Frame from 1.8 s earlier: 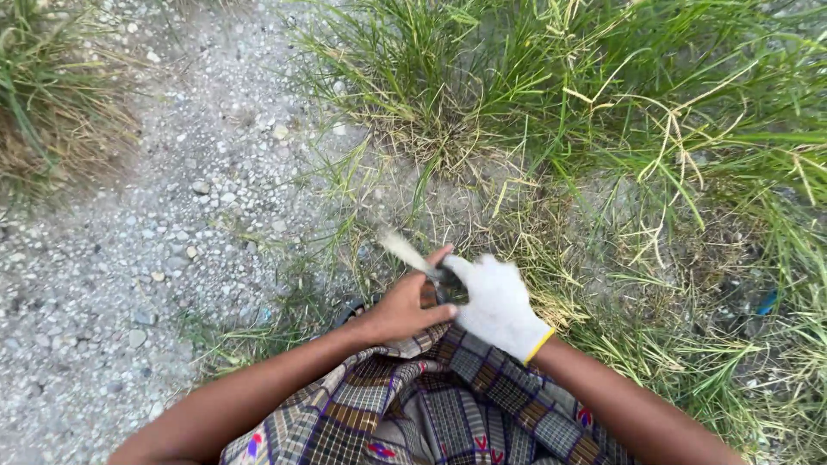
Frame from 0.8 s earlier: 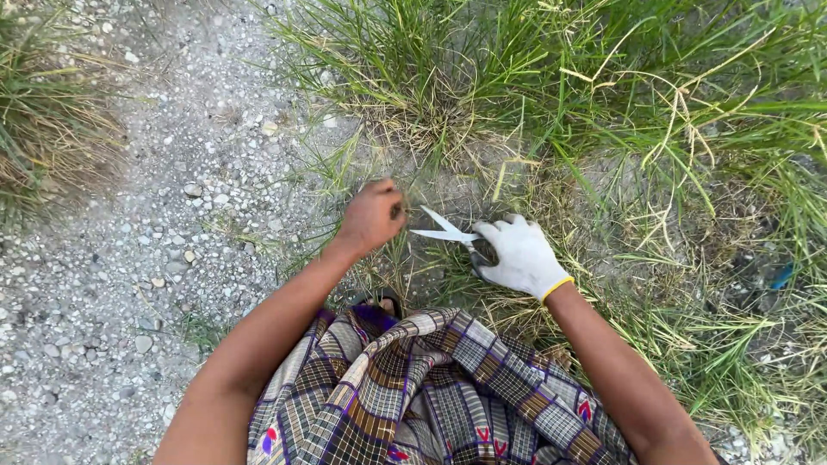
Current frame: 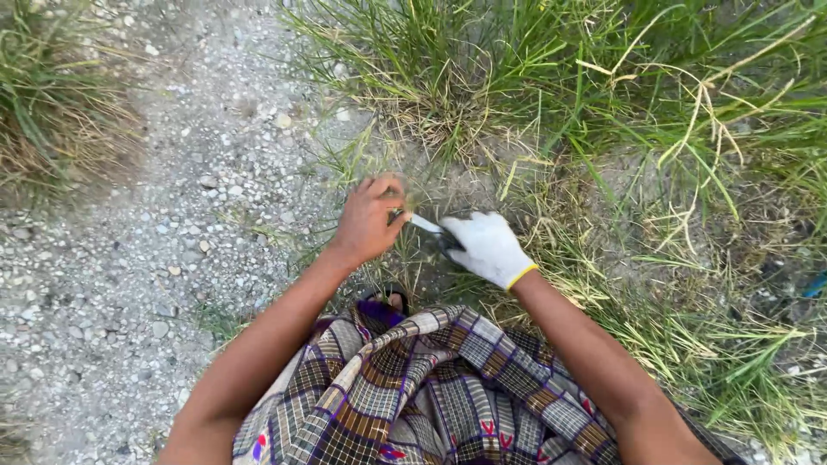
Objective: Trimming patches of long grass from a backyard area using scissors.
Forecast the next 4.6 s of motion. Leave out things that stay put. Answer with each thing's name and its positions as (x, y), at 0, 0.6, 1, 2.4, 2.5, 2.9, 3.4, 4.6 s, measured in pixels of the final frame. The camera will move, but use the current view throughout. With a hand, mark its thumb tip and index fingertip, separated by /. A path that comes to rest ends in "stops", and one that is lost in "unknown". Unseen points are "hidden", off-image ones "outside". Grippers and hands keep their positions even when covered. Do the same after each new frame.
scissors with black handles: (438, 231) (411, 227) (403, 215) (402, 219) (402, 220) (459, 190) (415, 149) (385, 125)
left hand: (406, 220)/(401, 210) (339, 208)/(346, 212) (349, 204)/(362, 205) (374, 198)/(375, 199) (383, 198)/(380, 194) (364, 134)/(372, 92) (384, 116)/(366, 115) (350, 105)/(347, 104)
right hand: (451, 254)/(447, 227) (427, 248)/(427, 210) (413, 241)/(417, 217) (410, 247)/(419, 221) (410, 242)/(417, 222) (455, 220)/(477, 192) (416, 179)/(438, 154) (391, 154)/(410, 129)

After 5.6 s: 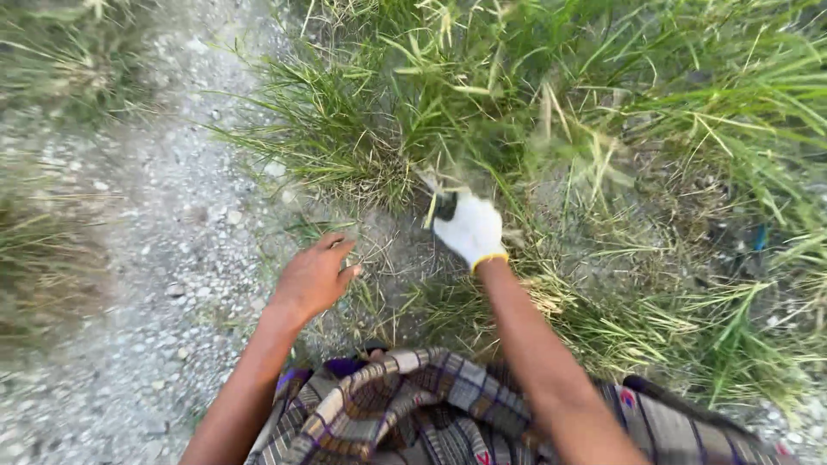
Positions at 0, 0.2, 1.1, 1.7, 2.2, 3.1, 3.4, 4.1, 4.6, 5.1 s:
scissors with black handles: (441, 195) (440, 197) (429, 206) (437, 206) (435, 193) (458, 217) (409, 197) (403, 192) (462, 215) (455, 207)
bunch of long grass: (381, 129) (381, 129) (408, 144) (418, 131) (409, 130) (383, 124) (381, 134) (358, 130) (351, 131) (344, 131)
left hand: (354, 273)/(350, 246) (317, 308)/(313, 276) (420, 189)/(418, 186) (453, 162)/(448, 162) (446, 156)/(442, 158) (408, 148)/(411, 148) (407, 162)/(410, 160) (384, 169)/(386, 163) (374, 155)/(377, 147) (368, 152)/(369, 151)
right hand: (432, 216)/(459, 200) (435, 219)/(449, 191) (434, 210)/(447, 185) (429, 220)/(447, 198) (433, 209)/(452, 186) (446, 243)/(474, 221) (400, 216)/(424, 196) (395, 208)/(421, 186) (454, 243)/(480, 210) (439, 238)/(462, 205)

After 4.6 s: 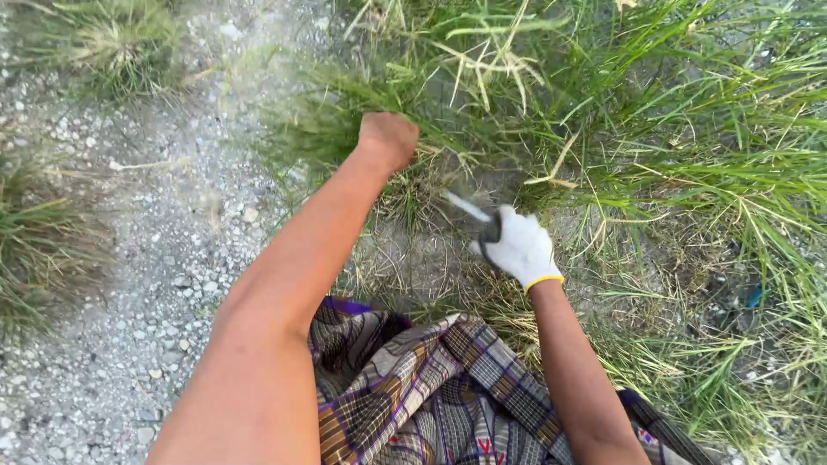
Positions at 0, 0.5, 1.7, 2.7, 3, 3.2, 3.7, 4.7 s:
scissors with black handles: (483, 217) (477, 208) (451, 202) (426, 193) (440, 206) (455, 221) (392, 198) (784, 282)
bunch of long grass: (381, 116) (375, 115) (369, 121) (413, 136) (413, 132) (394, 130) (385, 145) (649, 383)
left hand: (401, 144)/(404, 136) (396, 140)/(395, 139) (377, 162)/(376, 149) (407, 163)/(418, 154) (399, 156)/(413, 150) (390, 155)/(393, 134) (380, 167)/(374, 154) (632, 436)/(690, 375)
right hand: (471, 244)/(501, 214) (457, 237)/(484, 206) (438, 230)/(468, 210) (415, 216)/(439, 202) (430, 225)/(454, 220) (438, 242)/(464, 224) (390, 214)/(411, 199) (746, 313)/(787, 308)

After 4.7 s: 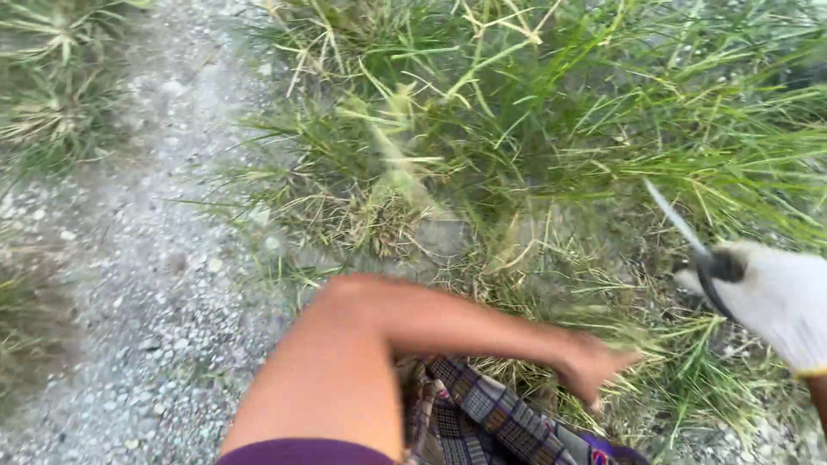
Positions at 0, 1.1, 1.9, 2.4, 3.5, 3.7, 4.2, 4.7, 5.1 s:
scissors with black handles: (700, 251) (494, 270) (484, 269) (420, 251) (429, 216) (443, 196) (413, 210) (423, 183) (432, 198)
bunch of long grass: (601, 362) (593, 333) stops
handful of grass stalks: hidden hidden (507, 176) (507, 176) (526, 180) (518, 164) (514, 153) (528, 144) (565, 171)
left hand: (596, 414)/(639, 347) (491, 308)/(499, 269) (460, 284)/(453, 267) (401, 271)/(399, 254) (403, 234)/(402, 215) (435, 218)/(419, 185) (411, 240)/(382, 201) (417, 201)/(404, 180) (413, 223)/(397, 188)
right hand: (673, 283)/(707, 273) (503, 318)/(506, 281) (491, 258)/(483, 261) (493, 249)/(505, 249) (524, 199)/(543, 152) (511, 174)/(517, 157) (492, 180)/(516, 133) (522, 157)/(515, 146) (535, 189)/(530, 203)

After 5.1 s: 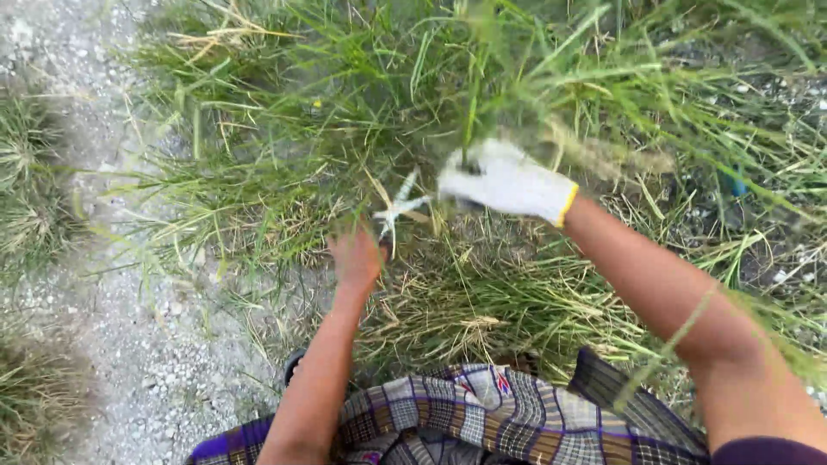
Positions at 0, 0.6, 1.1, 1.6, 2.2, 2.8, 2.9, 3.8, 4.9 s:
scissors with black handles: (392, 214) (337, 249) (354, 206) (364, 219) (379, 275) (395, 216) (397, 197) (410, 187) (353, 277)
handful of grass stalks: (465, 155) (395, 174) (392, 177) (412, 157) (420, 159) (439, 128) (448, 126) (435, 174) (390, 291)
left hand: (383, 243)/(355, 216) (353, 278)/(306, 265) (358, 221)/(336, 203) (362, 230)/(349, 223) (380, 298)/(368, 294) (392, 248)/(362, 218) (388, 227)/(378, 200) (384, 175)/(382, 163) (358, 302)/(347, 302)
right hand: (442, 180)/(451, 194) (406, 202)/(398, 169) (400, 198)/(406, 194) (414, 173)/(416, 144) (421, 173)/(420, 143) (433, 128)/(438, 129) (442, 130)/(447, 123) (430, 175)/(423, 172) (385, 329)/(383, 292)

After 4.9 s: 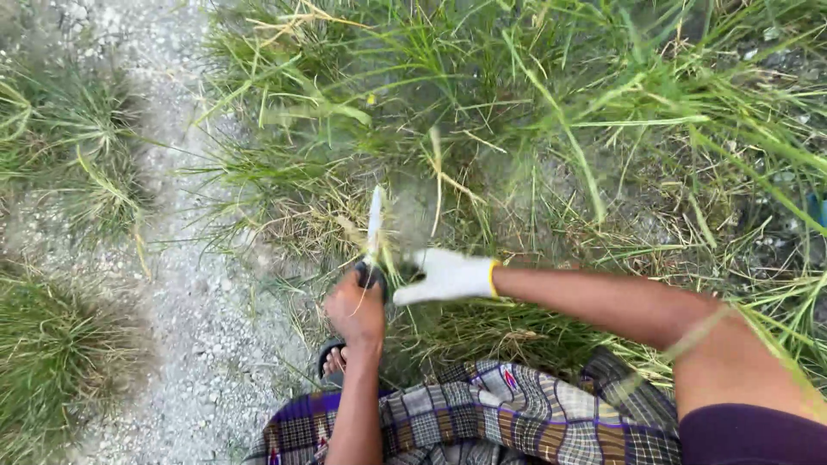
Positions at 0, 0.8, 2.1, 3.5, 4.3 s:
scissors with black handles: (372, 252) (334, 229) (357, 219) (374, 233) (331, 280)
handful of grass stalks: (407, 265) (486, 281) hidden hidden hidden
handful of grass stalks: hidden hidden (374, 154) (407, 195) (493, 277)
left hand: (375, 276)/(365, 276) (354, 258)/(307, 245) (364, 251)/(325, 208) (378, 252)/(362, 248) (347, 309)/(308, 301)
right hand: (400, 301)/(400, 267) (527, 256)/(527, 226) (365, 187)/(387, 129) (394, 200)/(390, 194) (489, 226)/(522, 216)

